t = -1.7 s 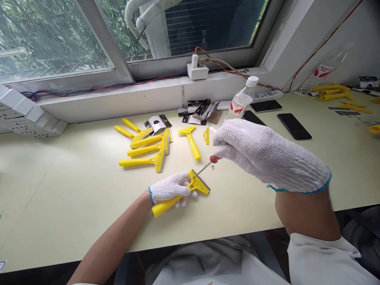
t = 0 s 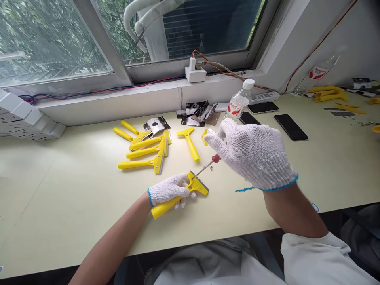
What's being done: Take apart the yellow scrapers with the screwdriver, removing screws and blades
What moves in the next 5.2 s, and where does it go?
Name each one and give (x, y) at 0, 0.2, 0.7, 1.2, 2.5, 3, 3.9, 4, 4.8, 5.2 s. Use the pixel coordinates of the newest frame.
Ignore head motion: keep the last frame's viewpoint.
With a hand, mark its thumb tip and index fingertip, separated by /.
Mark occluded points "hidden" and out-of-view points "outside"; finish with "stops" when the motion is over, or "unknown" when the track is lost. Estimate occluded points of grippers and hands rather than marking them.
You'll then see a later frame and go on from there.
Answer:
red-collared screwdriver: (215, 159) (210, 162) (210, 162) (227, 132) (226, 142) (237, 156) (223, 158) stops
yellow scraper: (181, 195) (181, 195) (181, 195) (182, 194) (183, 193) (182, 191) (173, 179) stops
small metal screw: hidden hidden hidden (204, 180) (205, 168) (203, 163) stops
left hand: (192, 194)/(196, 188) (192, 194)/(196, 188) (193, 194)/(196, 188) (193, 195)/(196, 187) (195, 192)/(198, 184) (193, 190)/(198, 180) (181, 168)/(181, 160) stops
right hand: (211, 138)/(220, 138) (214, 152)/(210, 150) (213, 147)/(220, 146) (235, 102)/(231, 97) (236, 127)/(233, 116) (233, 131)/(234, 134) (196, 212)/(190, 192) (199, 221)/(191, 191) (202, 188)/(199, 164) (201, 181)/(199, 159)

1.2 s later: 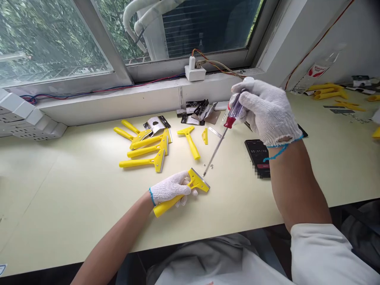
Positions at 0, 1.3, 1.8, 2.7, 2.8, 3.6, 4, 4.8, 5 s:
red-collared screwdriver: (226, 129) (226, 139) (237, 154) (222, 154) stops
yellow scraper: (183, 192) (184, 191) (183, 190) (173, 177) stops
small metal screw: (204, 174) (205, 164) (203, 160) stops
left hand: (194, 193)/(197, 185) (196, 190)/(199, 183) (194, 188)/(199, 179) (182, 167)/(181, 158) stops
right hand: (235, 100)/(230, 95) (235, 125)/(232, 114) (233, 129)/(234, 132) (197, 210)/(191, 191) (199, 219)/(192, 190) (203, 186)/(199, 163) (201, 180)/(199, 158) (205, 167)/(201, 154) (206, 173)/(201, 158)

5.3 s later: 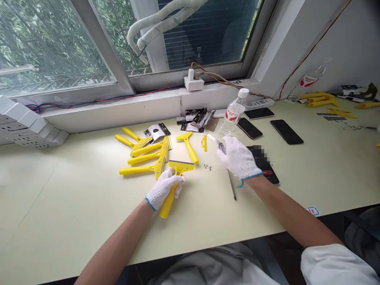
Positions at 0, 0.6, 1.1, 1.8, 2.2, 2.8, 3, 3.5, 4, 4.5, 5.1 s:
red-collared screwdriver: (228, 168) (235, 154) (220, 152) (205, 162) (197, 156) (191, 156) (191, 158) (201, 156) (207, 157) (203, 160) (202, 161)
left hand: (183, 179)/(180, 182) (185, 185)/(186, 186) (185, 186)/(182, 191) (183, 183)/(182, 190) (181, 182)/(180, 188) (183, 184)/(182, 191) stops
right hand: (213, 153)/(214, 145) (240, 139)/(237, 139) (236, 146)/(238, 141) (218, 159)/(225, 147) (206, 138)/(221, 149) (215, 155)/(209, 164) (207, 145)/(209, 155) (221, 153)/(216, 162) (212, 144)/(222, 152) (213, 152)/(210, 153) (211, 153)/(215, 152)

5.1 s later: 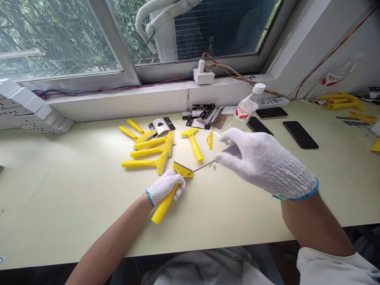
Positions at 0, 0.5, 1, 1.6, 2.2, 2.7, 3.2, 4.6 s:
red-collared screwdriver: (214, 162) (217, 157) (213, 157) (213, 156) (221, 144) (241, 168) (239, 164) (239, 164)
yellow scraper: (173, 190) (173, 190) (173, 190) (173, 188) (173, 189) (174, 189) (179, 197) (181, 196)
left hand: (184, 183)/(183, 190) (183, 182)/(182, 189) (183, 181)/(181, 188) (183, 179)/(182, 187) (183, 179)/(181, 187) (184, 179)/(182, 188) (188, 190)/(188, 195) (191, 186)/(190, 193)
right hand: (220, 152)/(223, 151) (221, 145)/(225, 146) (218, 146)/(220, 147) (219, 150)/(221, 148) (241, 126)/(239, 115) (232, 145)/(232, 149) unknown

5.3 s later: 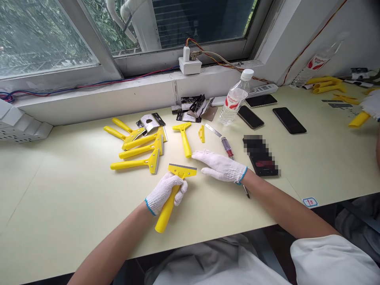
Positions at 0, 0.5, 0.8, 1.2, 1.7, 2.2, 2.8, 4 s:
left hand: (183, 182)/(183, 191) (184, 183)/(184, 190) (184, 183)/(185, 190) (187, 185)/(189, 189) (187, 187)/(188, 188) (186, 187)/(187, 188) (188, 188)/(187, 190) (188, 185)/(187, 185)
right hand: (203, 169)/(191, 156) (199, 161)/(189, 155) (197, 167)/(192, 168) (192, 175)/(189, 177) (194, 174)/(190, 178) (195, 174)/(191, 174) (193, 174)/(192, 177) (208, 155)/(205, 154)

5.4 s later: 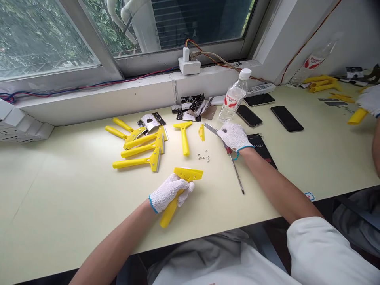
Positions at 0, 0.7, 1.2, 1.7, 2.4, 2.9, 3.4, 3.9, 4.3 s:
red-collared screwdriver: (231, 158) (231, 158) (231, 158) (231, 158) (231, 158) (231, 158) (237, 156) (238, 141) (241, 134)
yellow scraper: (178, 195) (178, 193) (175, 170) (175, 150) (175, 133) stops
yellow scraper: (139, 162) (139, 162) (139, 162) (139, 162) (139, 162) (142, 159) (144, 166) (173, 184) (178, 183)
yellow blade clamp plate: (189, 173) (198, 144) (200, 138) (201, 133) (198, 131) stops
left hand: (189, 187)/(189, 189) (185, 186)/(195, 180) (179, 159)/(175, 143) unknown
right hand: (218, 130)/(223, 137) (205, 151)/(207, 161) unknown

